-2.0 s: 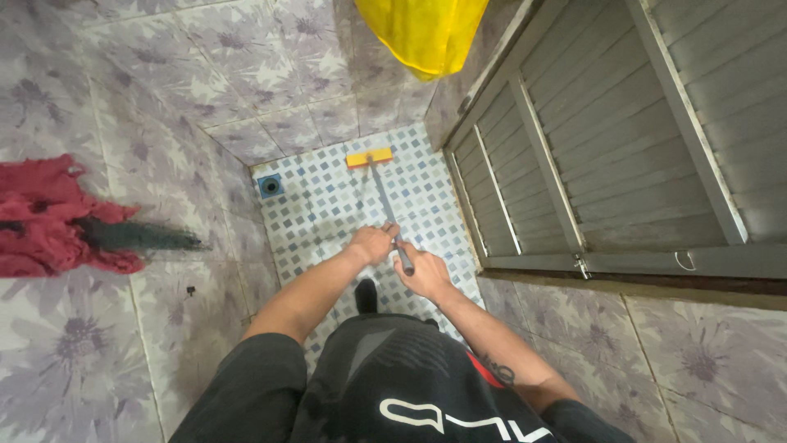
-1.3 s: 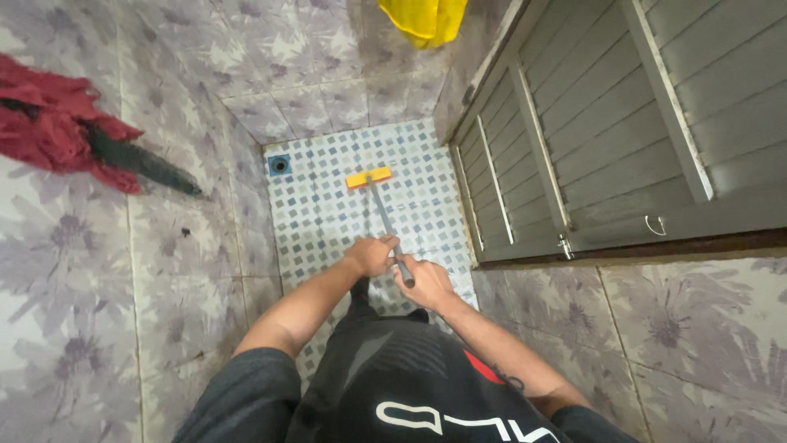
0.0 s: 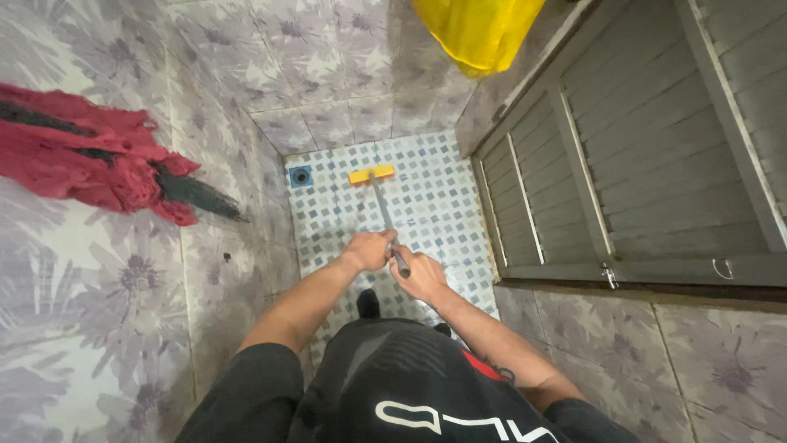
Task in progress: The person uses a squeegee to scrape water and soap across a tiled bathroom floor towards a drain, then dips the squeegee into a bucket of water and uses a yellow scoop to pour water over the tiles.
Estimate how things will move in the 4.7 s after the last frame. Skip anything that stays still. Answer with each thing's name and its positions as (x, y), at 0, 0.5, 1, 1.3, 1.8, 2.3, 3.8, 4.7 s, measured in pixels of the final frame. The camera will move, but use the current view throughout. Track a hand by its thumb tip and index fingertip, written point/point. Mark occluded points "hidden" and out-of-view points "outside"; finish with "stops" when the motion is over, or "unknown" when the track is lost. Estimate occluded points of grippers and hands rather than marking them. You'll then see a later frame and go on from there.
yellow squeegee with grey handle: (384, 208) (365, 186) (374, 218) (390, 247) (400, 261) (377, 230) (342, 330) (380, 367)
left hand: (388, 255)/(390, 239) (375, 235)/(376, 220) (383, 263)/(387, 243) (401, 288)/(400, 269) (409, 301)/(408, 279) (389, 276)/(388, 258) (351, 376)/(351, 351) (386, 414)/(391, 387)
right hand: (392, 263)/(395, 248) (372, 240)/(376, 223) (389, 272)/(390, 255) (408, 301)/(408, 283) (421, 314)/(420, 300) (394, 287)/(395, 269) (351, 398)/(355, 376) outside/(394, 426)

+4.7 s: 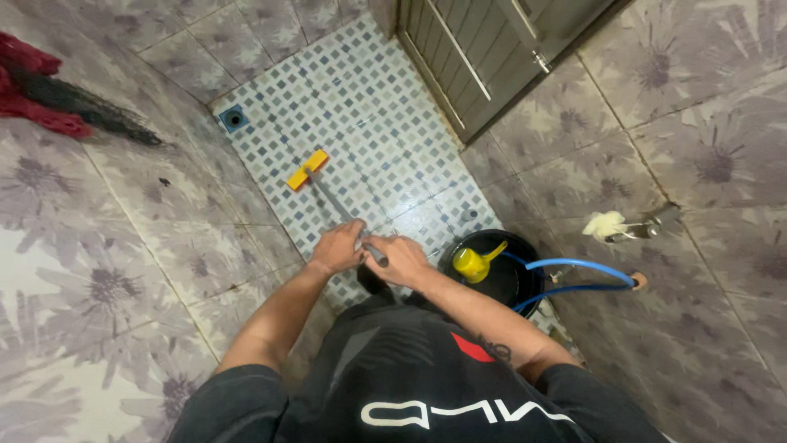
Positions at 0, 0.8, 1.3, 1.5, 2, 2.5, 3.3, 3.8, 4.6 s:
yellow squeegee with grey handle: (336, 203) (322, 212) (358, 224) (380, 223) (410, 198) (446, 196) (461, 187) (469, 205) (463, 206)
left hand: (365, 251)/(360, 226) (356, 258)/(353, 232) (387, 261)/(387, 238) (402, 264)/(405, 240) (418, 248)/(426, 227) (447, 242)/(456, 226) (474, 240)/(480, 232) (482, 259)/(492, 255) (474, 252)/(480, 251)
right hand: (366, 256)/(363, 240) (357, 271)/(351, 246) (392, 274)/(389, 255) (406, 275)/(406, 255) (426, 261)/(428, 238) (461, 257)/(464, 241) (475, 269)/(492, 270) (493, 308)/(530, 311) (484, 292)/(495, 277)

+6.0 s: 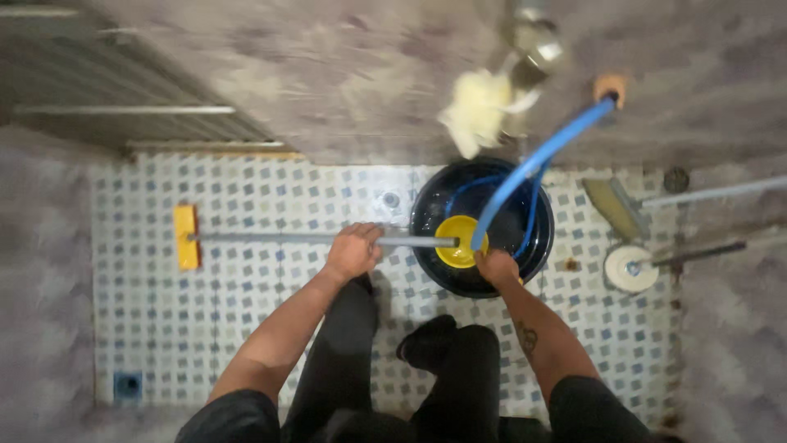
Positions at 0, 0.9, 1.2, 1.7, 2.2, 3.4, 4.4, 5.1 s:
yellow squeegee with grey handle: (295, 239) (20, 355) outside outside outside outside outside (199, 371)
yellow plastic scoop: (459, 241) (273, 265) (205, 268) (137, 285) (80, 337) outside (273, 378) (438, 294)
left hand: (376, 246)/(380, 232) (103, 379)/(82, 368) (70, 392)/(53, 381) outside outside outside outside (246, 405)/(237, 387)
right hand: (475, 250)/(486, 255) (306, 272)/(307, 278) (250, 268)/(253, 275) (207, 274)/(214, 277) (175, 313)/(182, 317) (244, 411)/(243, 407) (343, 319)/(348, 334) (451, 261)/(444, 266)

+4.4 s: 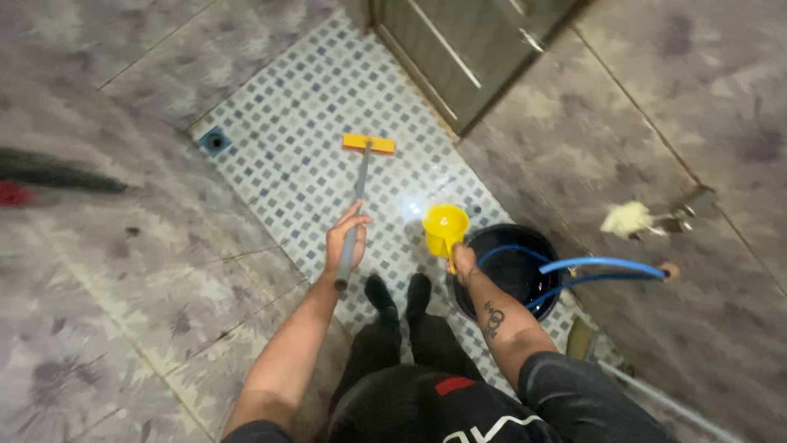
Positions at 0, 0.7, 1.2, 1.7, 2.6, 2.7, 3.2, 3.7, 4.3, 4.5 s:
yellow squeegee with grey handle: (360, 187) (448, 197) (429, 199) (415, 221) (388, 193) (382, 179) (369, 146) (388, 196) (386, 185) (394, 178)
yellow plastic scoop: (445, 229) (503, 273) (513, 291) stops
left hand: (360, 224)/(370, 220) (448, 227)/(451, 218) (429, 234)/(431, 213) (418, 277)/(426, 258) (396, 266)/(394, 257) (389, 248)/(387, 239) (378, 213)/(372, 205) (408, 267)/(405, 254) (349, 250)/(340, 217) (347, 237)/(342, 206)
right hand: (452, 240)/(445, 249) (508, 273)/(500, 272) (472, 260)/(475, 255) (423, 259)/(418, 225) (393, 244)/(384, 218) (387, 234)/(375, 209) (374, 201)/(368, 173) (391, 236)/(389, 219) (394, 218)/(384, 201) (398, 205)/(397, 191)

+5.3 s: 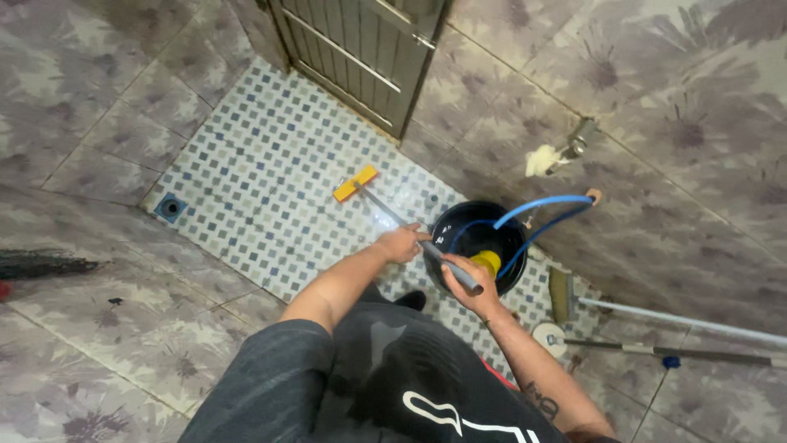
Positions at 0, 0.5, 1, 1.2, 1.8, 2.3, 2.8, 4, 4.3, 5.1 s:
yellow squeegee with grey handle: (393, 215) (379, 196) (338, 156) (346, 165) (316, 149) (331, 174) (309, 167) (270, 171) (278, 174) (289, 171)
left hand: (418, 249)/(431, 236) (399, 234)/(403, 223) (363, 200)/(372, 184) (376, 208)/(383, 193) (340, 195)/(347, 181) (364, 210)/(366, 199) (342, 203)/(345, 193) (306, 204)/(306, 182) (314, 206)/(315, 187) (324, 199)/(325, 181)
right hand: (444, 265)/(444, 254) (418, 250)/(416, 238) (368, 203)/(370, 190) (379, 209)/(381, 197) (337, 198)/(335, 184) (366, 209)/(364, 200) (342, 204)/(338, 195) (288, 205)/(285, 193) (304, 208)/(302, 197) (315, 191)/(316, 185)

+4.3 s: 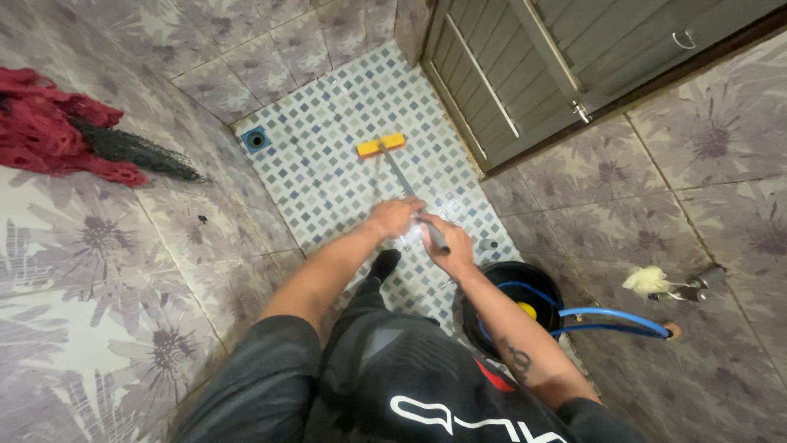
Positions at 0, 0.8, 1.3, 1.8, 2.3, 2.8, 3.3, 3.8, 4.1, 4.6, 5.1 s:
yellow squeegee with grey handle: (403, 181) (421, 188) (519, 284) outside outside outside outside outside outside outside outside
left hand: (415, 221)/(423, 203) (434, 223)/(442, 207) (511, 292)/(523, 288) (527, 432)/(531, 435) outside outside outside outside outside outside outside
right hand: (421, 228)/(421, 216) (445, 222)/(445, 216) (545, 286)/(545, 292) outside outside outside outside outside outside outside outside

